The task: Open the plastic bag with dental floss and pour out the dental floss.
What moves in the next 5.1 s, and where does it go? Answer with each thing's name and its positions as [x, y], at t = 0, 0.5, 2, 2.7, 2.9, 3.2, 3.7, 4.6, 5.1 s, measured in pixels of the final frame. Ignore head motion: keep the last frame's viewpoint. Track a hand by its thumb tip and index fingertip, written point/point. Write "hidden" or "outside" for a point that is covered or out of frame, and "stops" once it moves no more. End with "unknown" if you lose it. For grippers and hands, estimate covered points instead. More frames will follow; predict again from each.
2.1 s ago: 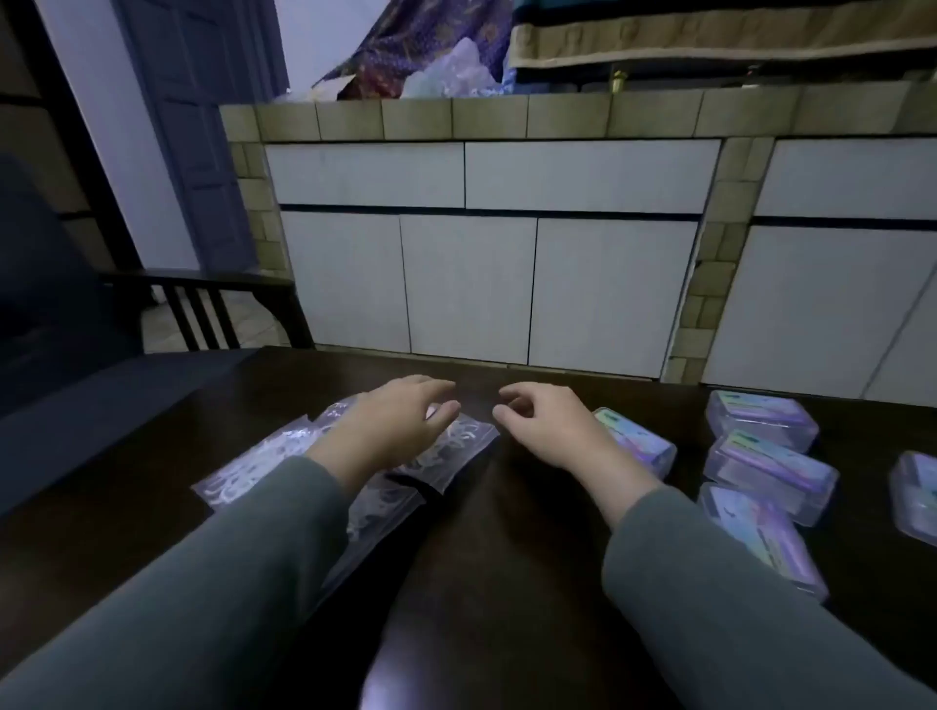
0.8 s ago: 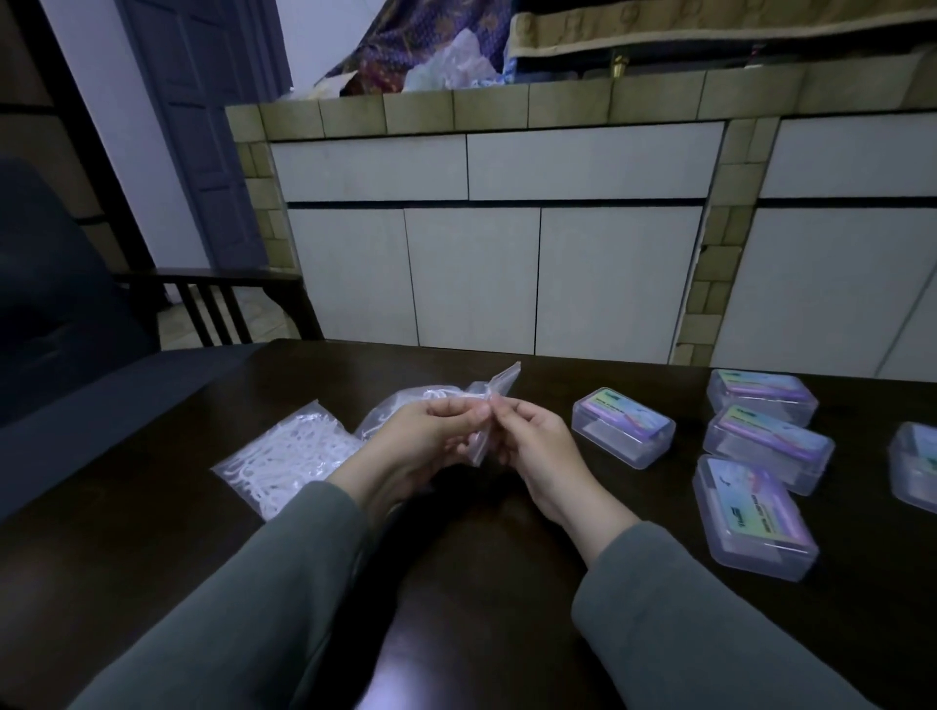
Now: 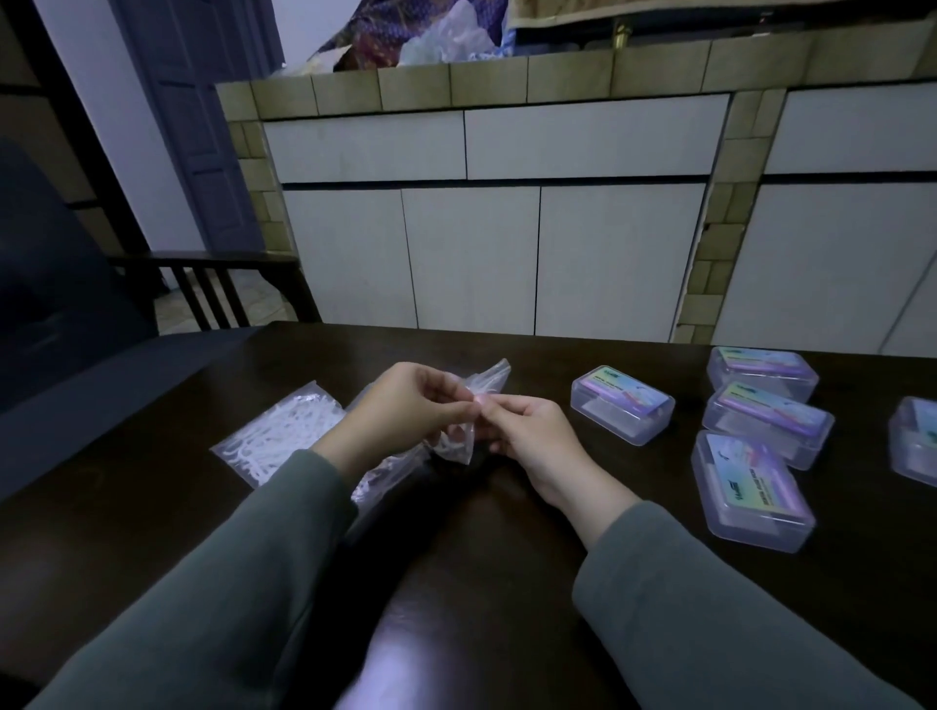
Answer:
clear plastic zip bag: [451, 425] [454, 432] [463, 443] [480, 409] [485, 411] [478, 413] [455, 413] [474, 424] [436, 387]
pile of white floss picks: hidden hidden hidden [474, 413] [475, 417] [475, 416] [452, 416] [468, 427] [430, 384]
left hand: [482, 405]/[475, 407] [477, 414]/[479, 421] [483, 414]/[484, 420] [451, 362]/[445, 373] [442, 356]/[444, 373] [431, 390]/[410, 373] [405, 411]/[388, 423] [400, 398]/[394, 408] [355, 292]/[354, 297]
right hand: [478, 399]/[463, 399] [477, 390]/[467, 399] [487, 406]/[493, 414] [543, 412]/[557, 424] [555, 396]/[562, 423] [504, 354]/[517, 404] [490, 392]/[497, 398] [548, 367]/[544, 374] [532, 397]/[533, 401]

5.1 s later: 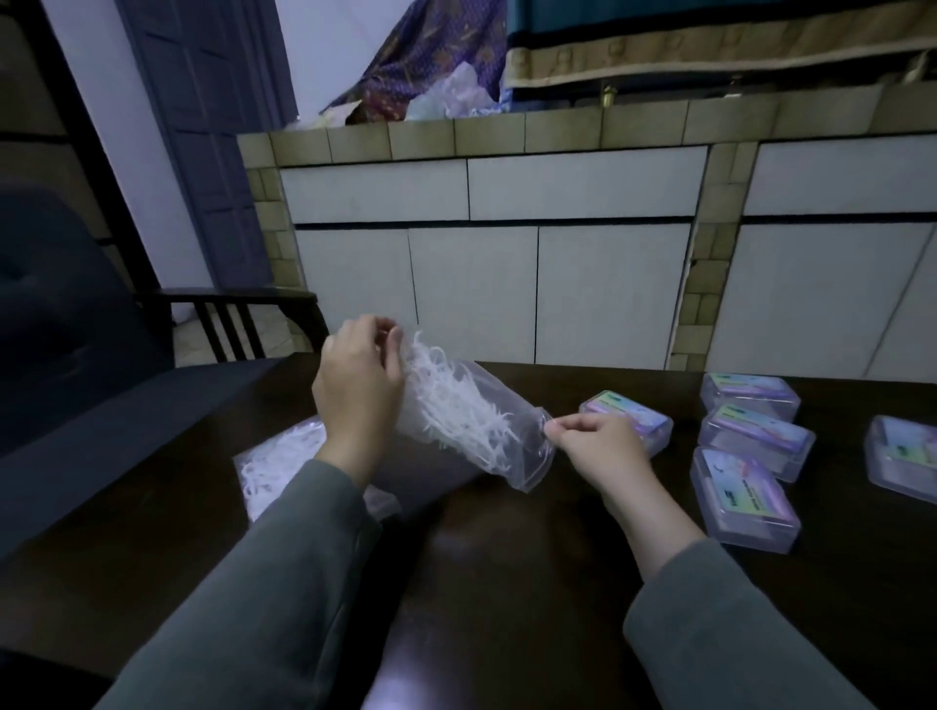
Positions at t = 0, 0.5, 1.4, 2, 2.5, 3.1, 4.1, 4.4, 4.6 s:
clear plastic zip bag: [461, 410] [444, 398] [466, 407] [446, 410] [399, 430] [413, 421] [420, 418] stops
pile of white floss picks: [455, 407] [437, 401] [473, 421] [455, 428] [415, 447] [467, 450] [476, 453] [503, 461] [613, 490]
left hand: [391, 326]/[388, 331] [394, 282]/[391, 286] [395, 309]/[393, 311] [379, 310]/[377, 311] [342, 330]/[343, 331] [338, 330]/[340, 330] [349, 330]/[352, 331] [356, 328]/[359, 329] [357, 333]/[359, 331]
right hand: [546, 419]/[547, 422] [507, 437]/[505, 440] [539, 402]/[531, 411] [527, 418]/[508, 409] [425, 472]/[441, 426] [547, 464]/[555, 435] [498, 450]/[509, 445] [510, 461]/[506, 415] [449, 462]/[467, 435]

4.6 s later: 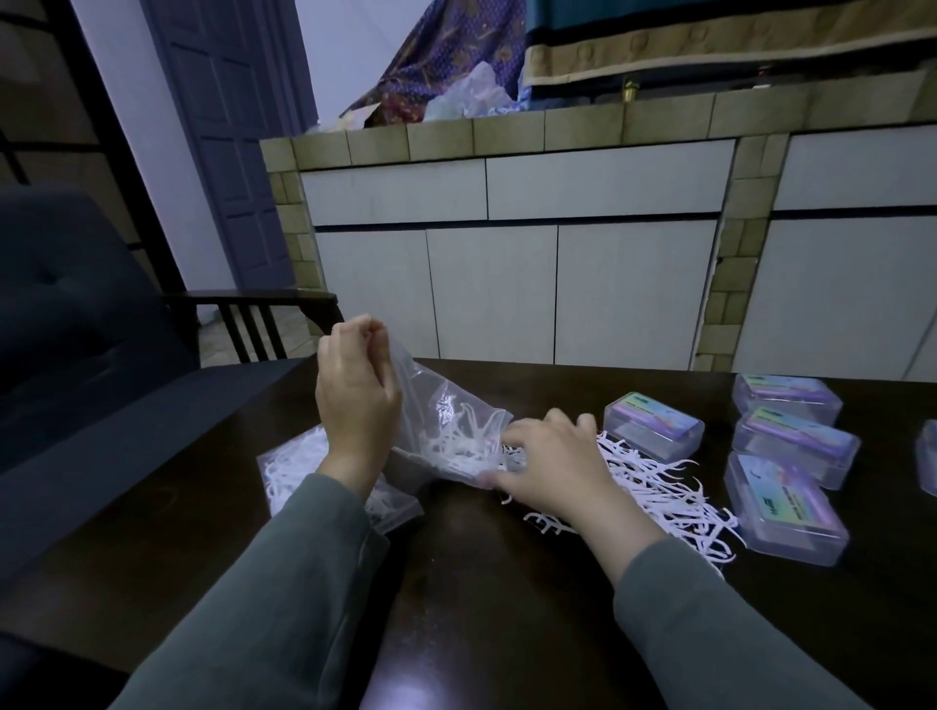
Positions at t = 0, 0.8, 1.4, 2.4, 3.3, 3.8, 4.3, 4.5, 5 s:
clear plastic zip bag: [442, 417] [444, 411] [448, 402] [428, 431] [447, 389] [465, 414] [454, 428] [413, 459] [402, 463]
left hand: [378, 333]/[380, 332] [377, 327]/[377, 328] [388, 297]/[387, 292] [359, 348]/[361, 343] [366, 324]/[368, 320] [391, 354]/[403, 378] [376, 387]/[376, 398] [350, 404]/[324, 391] [391, 446]/[383, 416]
right hand: [471, 465]/[489, 437] [505, 415]/[504, 435] [502, 432]/[509, 453] [480, 447]/[486, 432] [521, 374]/[508, 381] [547, 376]/[537, 379] [529, 386]/[533, 369] [463, 431]/[471, 415] [395, 476]/[403, 444]

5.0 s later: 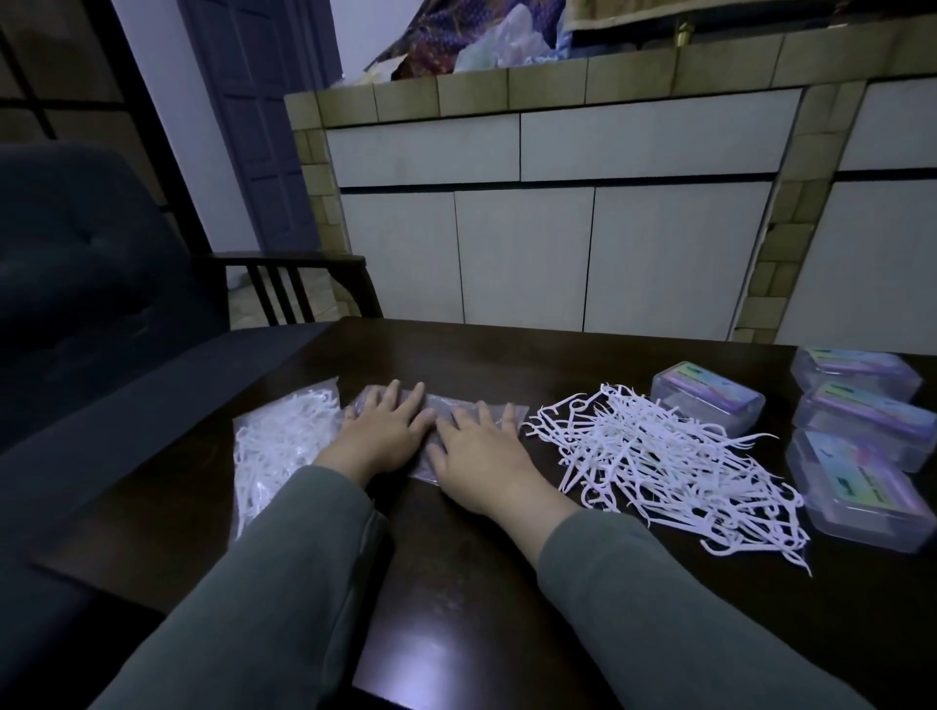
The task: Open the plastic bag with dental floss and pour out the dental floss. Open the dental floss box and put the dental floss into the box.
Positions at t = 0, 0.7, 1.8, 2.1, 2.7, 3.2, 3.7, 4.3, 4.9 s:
clear plastic zip bag: [436, 427] [394, 427] stops
clear floss box with pastel label: [859, 490] [859, 490] [882, 492] [905, 513] [929, 520] [918, 514] [911, 498] [923, 510] outside
left hand: [427, 410]/[418, 380] [542, 379]/[539, 362] [924, 542]/[870, 475] [866, 539]/[877, 498] [935, 542]/[909, 482] outside/[901, 477] [839, 428]/[806, 374] [839, 445]/[813, 380] [711, 446]/[713, 413]
right hand: [433, 440]/[439, 408] [540, 423]/[538, 407] [902, 513]/[880, 434] [914, 551]/[906, 460] outside/[902, 454] [919, 553]/[919, 448] [928, 544]/outside [913, 555]/outside [784, 497]/[777, 446]

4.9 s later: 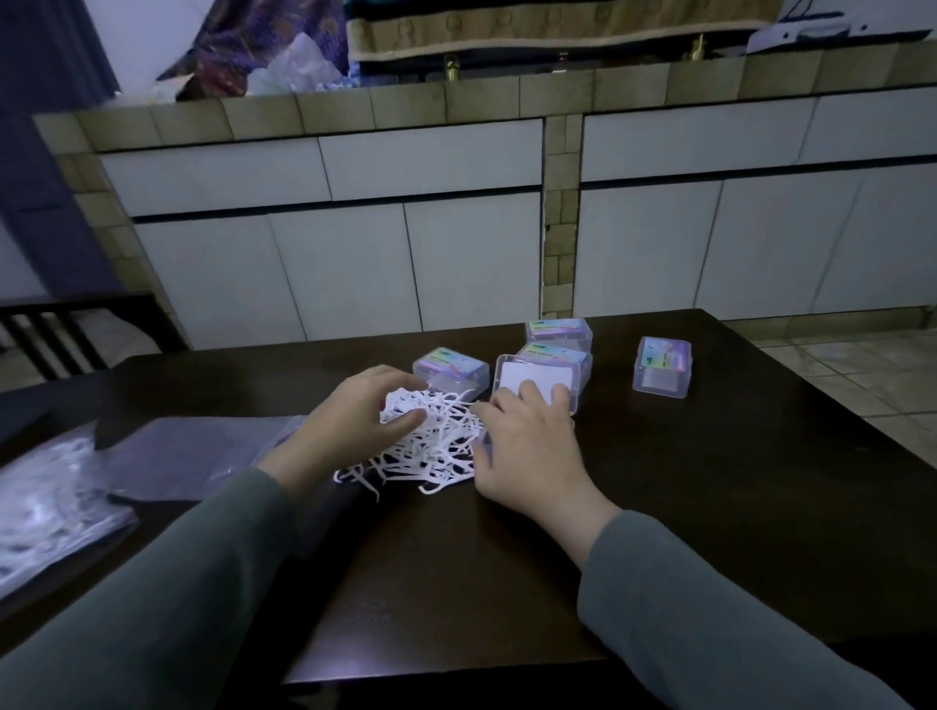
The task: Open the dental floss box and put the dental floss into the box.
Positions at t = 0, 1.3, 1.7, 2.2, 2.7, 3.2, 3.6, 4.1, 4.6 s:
pile of white floss picks: [422, 439] [371, 439] [383, 441] [393, 437] stops
small bunch of white floss picks: hidden hidden hidden [413, 379] [414, 352] [434, 331] [514, 339] [548, 409] [531, 425]
small bunch of white floss picks: hidden hidden hidden hidden [355, 378] [371, 347] [445, 315] [517, 329] [512, 344]
left hand: [426, 409]/[431, 383] [345, 429]/[376, 395] [369, 423]/[379, 403] [363, 405]/[370, 392] [349, 379]/[353, 373] [354, 353]/[357, 354] [428, 325]/[432, 326] [502, 337]/[506, 338] [495, 349]/[501, 349]
right hand: [465, 434]/[469, 398] [408, 432]/[448, 407] [421, 405]/[435, 393] [416, 373]/[425, 366] [422, 350]/[429, 344] [426, 330]/[433, 333] [508, 340]/[515, 331] [555, 405]/[562, 395] [530, 415]/[538, 409]

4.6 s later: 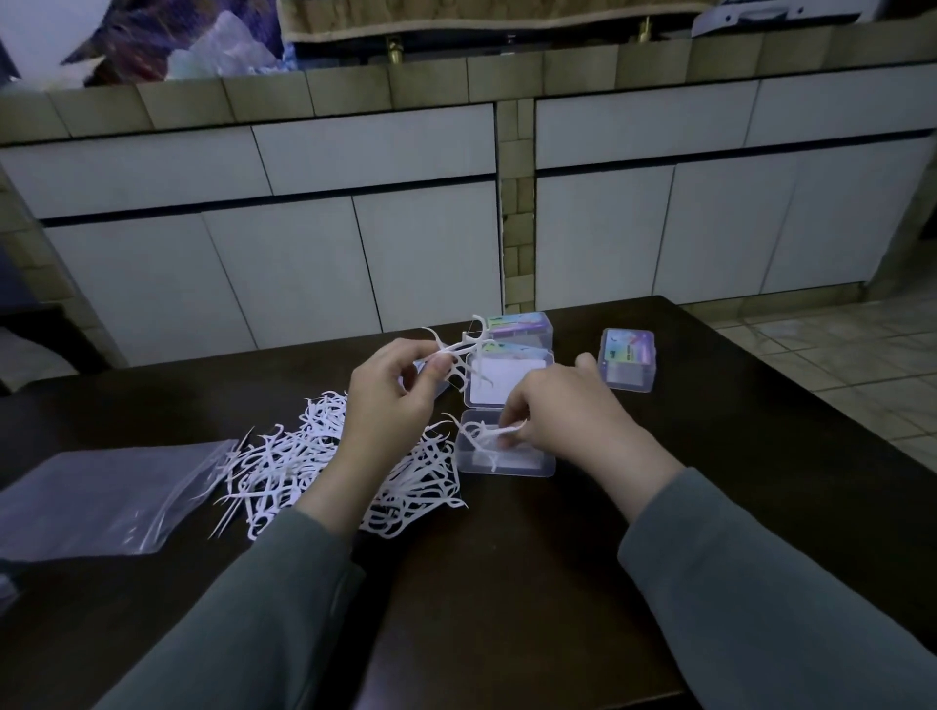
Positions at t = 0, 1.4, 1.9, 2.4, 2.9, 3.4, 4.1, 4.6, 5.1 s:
small bunch of white floss picks: [489, 436] [517, 452] [517, 452] [517, 452] [517, 452] [517, 452] [517, 452] [517, 452] hidden
small bunch of white floss picks: [463, 347] [496, 434] [499, 440] [505, 445] [504, 446] [508, 447] [499, 446] [512, 447] hidden
left hand: [444, 353]/[451, 354] [512, 437]/[522, 420] [488, 440]/[493, 417] [490, 437]/[496, 418] [499, 432]/[508, 425] [506, 436]/[518, 432] [502, 406]/[511, 388] [510, 438]/[517, 433] [423, 480]/[426, 446]
right hand: [489, 423]/[497, 415] [518, 455]/[531, 394] [519, 455]/[532, 394] [520, 452]/[534, 394] [520, 454]/[534, 394] [519, 454]/[533, 394] [520, 455]/[535, 394] [518, 455]/[534, 395] [417, 555]/[453, 499]

